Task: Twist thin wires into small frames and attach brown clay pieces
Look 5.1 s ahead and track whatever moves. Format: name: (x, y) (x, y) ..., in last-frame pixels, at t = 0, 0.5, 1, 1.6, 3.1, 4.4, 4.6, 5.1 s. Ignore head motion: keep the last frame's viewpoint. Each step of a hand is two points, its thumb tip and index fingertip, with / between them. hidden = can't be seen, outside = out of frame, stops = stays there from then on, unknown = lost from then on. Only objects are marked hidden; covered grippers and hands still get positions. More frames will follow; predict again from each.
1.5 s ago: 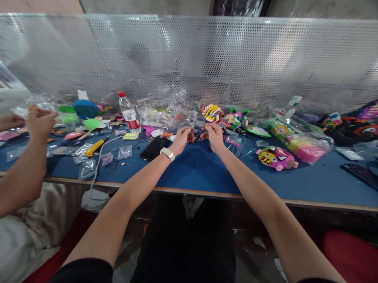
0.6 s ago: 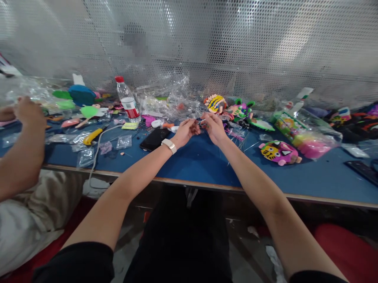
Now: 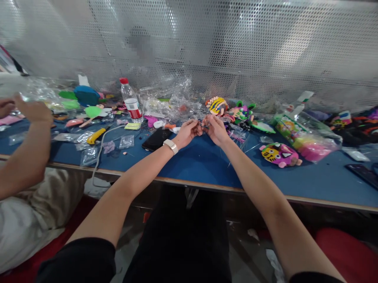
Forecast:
left hand: (201, 118)/(199, 125) (203, 120)/(199, 125) (201, 120)/(198, 126) (202, 124)/(199, 128) (207, 124)/(200, 128) (201, 121)/(198, 124) stops
right hand: (209, 113)/(204, 121) (209, 113)/(210, 118) (210, 116)/(213, 120) (210, 116)/(212, 119) (201, 119)/(202, 120) (198, 121)/(201, 124) stops

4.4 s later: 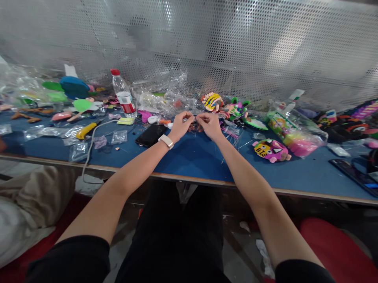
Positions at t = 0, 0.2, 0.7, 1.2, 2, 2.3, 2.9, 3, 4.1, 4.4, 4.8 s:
left hand: (196, 116)/(193, 120) (195, 115)/(193, 118) (195, 116)/(193, 120) (196, 115)/(192, 120) (190, 113)/(186, 115) (190, 112)/(186, 116) (193, 113)/(188, 117) (193, 114)/(189, 118) (189, 124)/(195, 115) stops
right hand: (192, 116)/(196, 120) (191, 117)/(195, 122) (193, 118)/(196, 122) (193, 118)/(197, 122) (194, 128)/(193, 116) (194, 126)/(193, 116) (199, 113)/(201, 112) (200, 113)/(200, 111) (196, 118)/(195, 115) stops

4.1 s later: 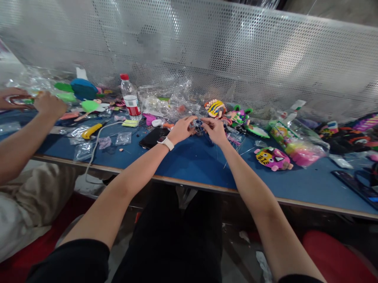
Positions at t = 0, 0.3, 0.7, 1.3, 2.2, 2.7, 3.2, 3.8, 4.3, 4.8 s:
left hand: (193, 129)/(199, 120) (194, 129)/(197, 122) (194, 130)/(198, 122) (194, 131)/(194, 132) (194, 130)/(195, 130) (200, 128)/(198, 127) (201, 126)/(200, 126) (201, 130)/(203, 125) (203, 128)/(200, 128) (200, 128)/(197, 128)

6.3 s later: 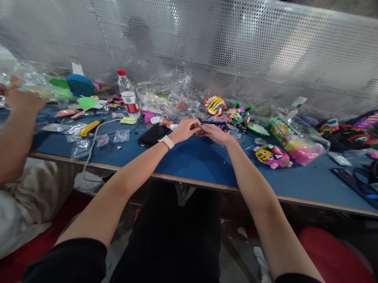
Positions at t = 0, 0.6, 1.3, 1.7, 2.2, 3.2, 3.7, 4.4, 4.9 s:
right hand: (200, 127)/(198, 131) (199, 128)/(199, 123) (199, 131)/(197, 132) (199, 134)/(198, 134) (199, 136)/(198, 134) (199, 124)/(200, 128) (200, 122)/(202, 125) (201, 122)/(201, 122) (200, 124)/(200, 125)

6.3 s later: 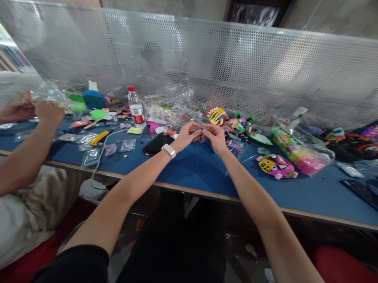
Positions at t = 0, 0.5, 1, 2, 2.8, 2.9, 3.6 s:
left hand: (204, 130)/(200, 129) (205, 129)/(201, 129) (204, 130)/(200, 129) (197, 120)/(194, 124) (200, 121)/(197, 127) (200, 122)/(197, 127) (197, 120)/(194, 126)
right hand: (203, 130)/(203, 127) (203, 128)/(203, 129) (203, 128)/(201, 131) (201, 130)/(203, 126) (204, 123)/(209, 111) (206, 123)/(210, 111) (202, 127)/(205, 117)

